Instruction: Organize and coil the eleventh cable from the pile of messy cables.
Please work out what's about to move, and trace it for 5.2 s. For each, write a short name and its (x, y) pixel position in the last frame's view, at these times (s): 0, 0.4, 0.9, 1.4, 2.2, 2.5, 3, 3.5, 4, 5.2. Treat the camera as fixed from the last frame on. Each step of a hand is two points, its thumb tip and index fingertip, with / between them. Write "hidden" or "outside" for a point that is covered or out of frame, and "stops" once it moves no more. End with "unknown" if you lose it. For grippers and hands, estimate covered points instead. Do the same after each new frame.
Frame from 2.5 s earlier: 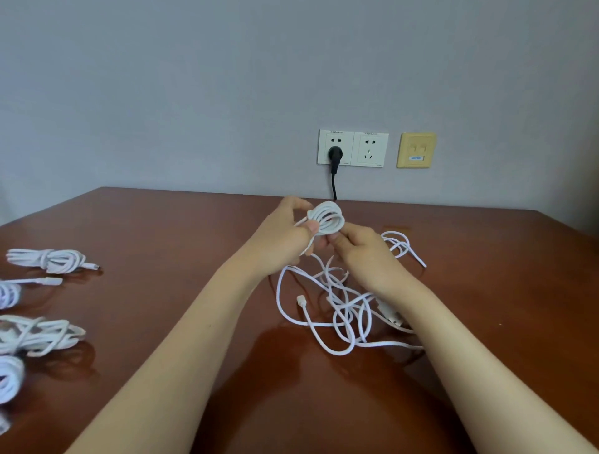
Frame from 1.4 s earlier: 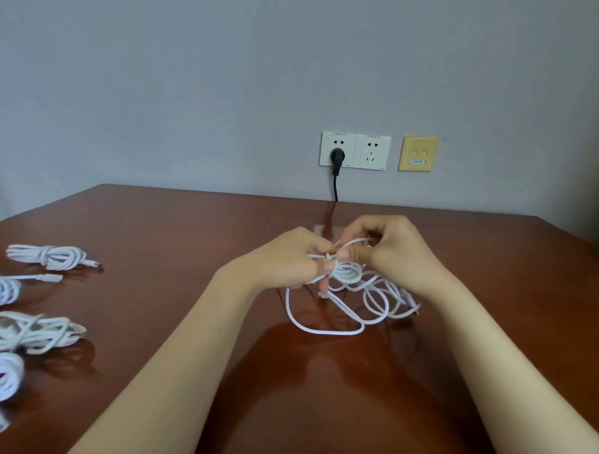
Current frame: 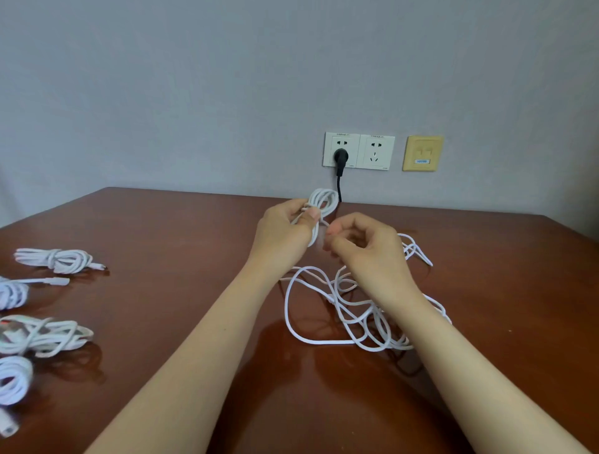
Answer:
coiled white USB cable: (319, 210) (326, 212) (326, 226) (322, 222) (324, 225) (322, 230) (327, 235) (341, 245) (335, 242) (351, 248)
left hand: (313, 208)/(327, 216) (327, 213)/(341, 206) (332, 224)/(341, 211) (326, 225)/(332, 212) (321, 240)/(335, 211) (323, 234)/(331, 213) (322, 249)/(337, 225) (342, 248)/(356, 224) (335, 233)/(337, 223) (363, 232)/(361, 217)
right hand: (328, 235)/(326, 233) (349, 212)/(333, 214) (344, 214)/(342, 206) (337, 218)/(332, 223) (329, 240)/(329, 223) (326, 237)/(325, 199) (334, 243)/(327, 232) (351, 240)/(346, 236) (351, 235)/(345, 227) (348, 211)/(346, 220)

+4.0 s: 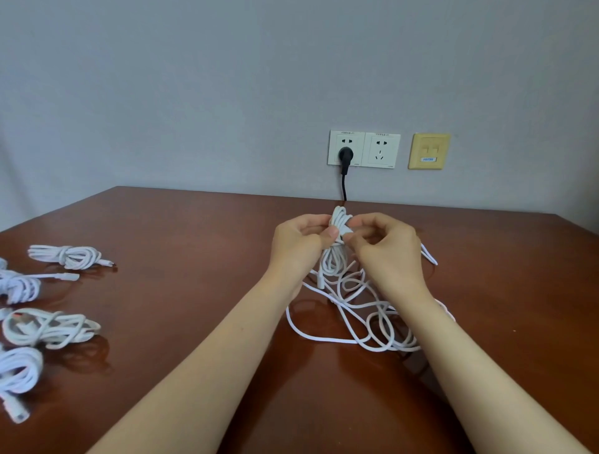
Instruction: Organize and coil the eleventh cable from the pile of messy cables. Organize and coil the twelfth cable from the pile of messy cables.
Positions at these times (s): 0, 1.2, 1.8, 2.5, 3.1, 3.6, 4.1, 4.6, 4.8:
coiled white USB cable: (337, 240) (352, 246) (319, 234) (143, 236) (111, 288) (94, 288) stops
long white USB cable: (355, 318) (355, 318) (355, 318) (355, 318) (355, 318) (355, 318) (380, 327) (350, 285) (352, 277)
left hand: (337, 231)/(338, 221) (364, 230)/(362, 215) (325, 214)/(314, 209) (133, 209)/(111, 238) (102, 255)/(71, 258) (219, 235)/(227, 237) (346, 336)/(339, 306) (356, 288)/(344, 279) (345, 247)/(336, 288)
right hand: (352, 233)/(347, 224) (350, 209)/(348, 218) (323, 216)/(318, 211) (169, 252)/(165, 225) (138, 292)/(118, 283) (273, 246)/(248, 248) (366, 280)/(349, 294) (365, 278)/(347, 269) (350, 250)/(354, 247)

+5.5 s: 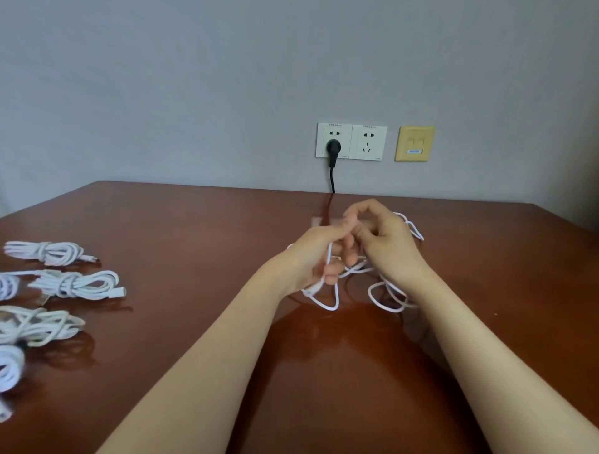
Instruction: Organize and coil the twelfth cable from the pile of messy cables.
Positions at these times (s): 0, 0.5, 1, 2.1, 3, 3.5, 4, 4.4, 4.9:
long white USB cable: (351, 274) (326, 251) (312, 252) (323, 261) (316, 233) (338, 254) (333, 265) (336, 267) (347, 276)
left hand: (357, 224)/(349, 247) (279, 181)/(296, 196) (285, 184)/(309, 178) (322, 228)/(338, 242) (318, 213)/(320, 232) (334, 213)/(332, 237) (334, 211)/(339, 228) (315, 196)/(338, 239) (361, 253)/(353, 274)
right hand: (350, 220)/(344, 221) (336, 229)/(345, 249) (315, 253)/(323, 260) (322, 245)/(334, 243) (342, 216)/(338, 219) (391, 226)/(381, 220) (345, 216)/(329, 210) (333, 225)/(327, 233) (333, 227)/(351, 235)

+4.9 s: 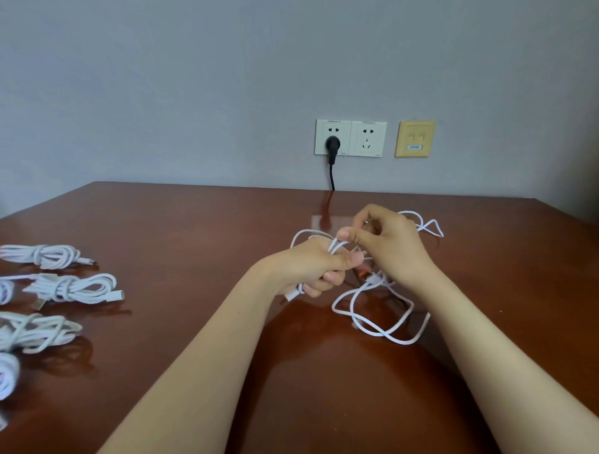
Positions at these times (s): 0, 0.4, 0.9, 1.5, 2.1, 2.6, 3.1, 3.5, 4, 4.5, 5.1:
long white USB cable: (351, 276) (339, 270) (340, 275) (344, 282) (343, 281) (338, 272) (316, 263) (311, 264) (307, 267) (334, 273) (334, 254)
left hand: (364, 251)/(356, 274) (322, 206)/(330, 226) (323, 212)/(336, 221) (332, 211)/(338, 232) (335, 206)/(344, 221) (293, 180)/(309, 205) (257, 183)/(273, 194) (254, 184)/(269, 194) (267, 182)/(278, 206) (356, 208)/(340, 259) (328, 210)/(325, 235)
right hand: (335, 226)/(353, 233) (347, 219)/(351, 242) (351, 210)/(343, 220) (338, 215)/(347, 221) (340, 230)/(345, 227) (339, 237)/(337, 218) (315, 239)/(316, 236) (304, 242)/(335, 264) (306, 253)/(320, 263) (333, 235)/(345, 231) (348, 225)/(342, 237)

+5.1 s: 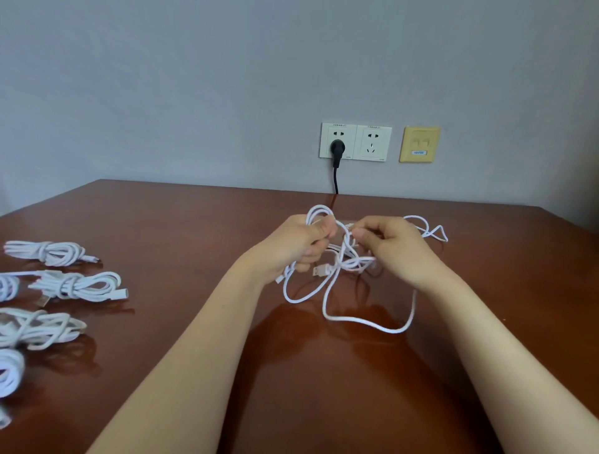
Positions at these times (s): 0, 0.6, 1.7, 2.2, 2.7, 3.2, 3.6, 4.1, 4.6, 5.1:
long white USB cable: (339, 258) (345, 253) (333, 244) (331, 243) (334, 240) (337, 244) (345, 247) (335, 247) (349, 257) (345, 240)
left hand: (333, 214)/(331, 238) (359, 238)/(359, 246) (337, 242)/(324, 244) (322, 245)/(316, 240) (339, 232)/(338, 246) (345, 231)/(334, 258) (340, 222)/(327, 247) (335, 220)/(335, 240) (352, 246)/(348, 262) (294, 186)/(319, 206)
right hand: (352, 230)/(347, 241) (363, 214)/(357, 217) (374, 209)/(364, 211) (374, 224)/(349, 219) (390, 231)/(366, 216) (371, 239)/(354, 221) (347, 223)/(338, 241) (346, 236)/(341, 225) (346, 218)/(344, 233) (350, 246)/(343, 238)

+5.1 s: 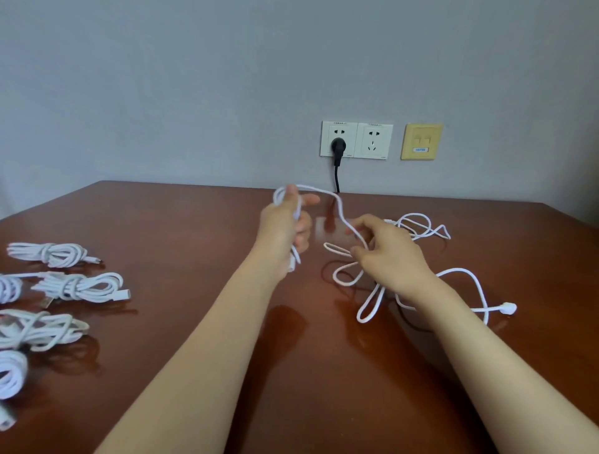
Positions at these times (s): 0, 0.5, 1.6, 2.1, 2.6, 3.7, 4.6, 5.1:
long white USB cable: (346, 239) (335, 237) (312, 252) (344, 261) (342, 255) (310, 242) (318, 261) (333, 263)
left hand: (295, 184)/(320, 204) (283, 181)/(317, 190) (289, 195)/(296, 224) unknown
right hand: (352, 245)/(345, 236) (332, 235)/(344, 261) (313, 245)/(311, 252) (352, 236)/(366, 237) (357, 198)/(357, 244) (335, 256)/(338, 270) (313, 242)/(335, 230) (347, 233)/(348, 231)

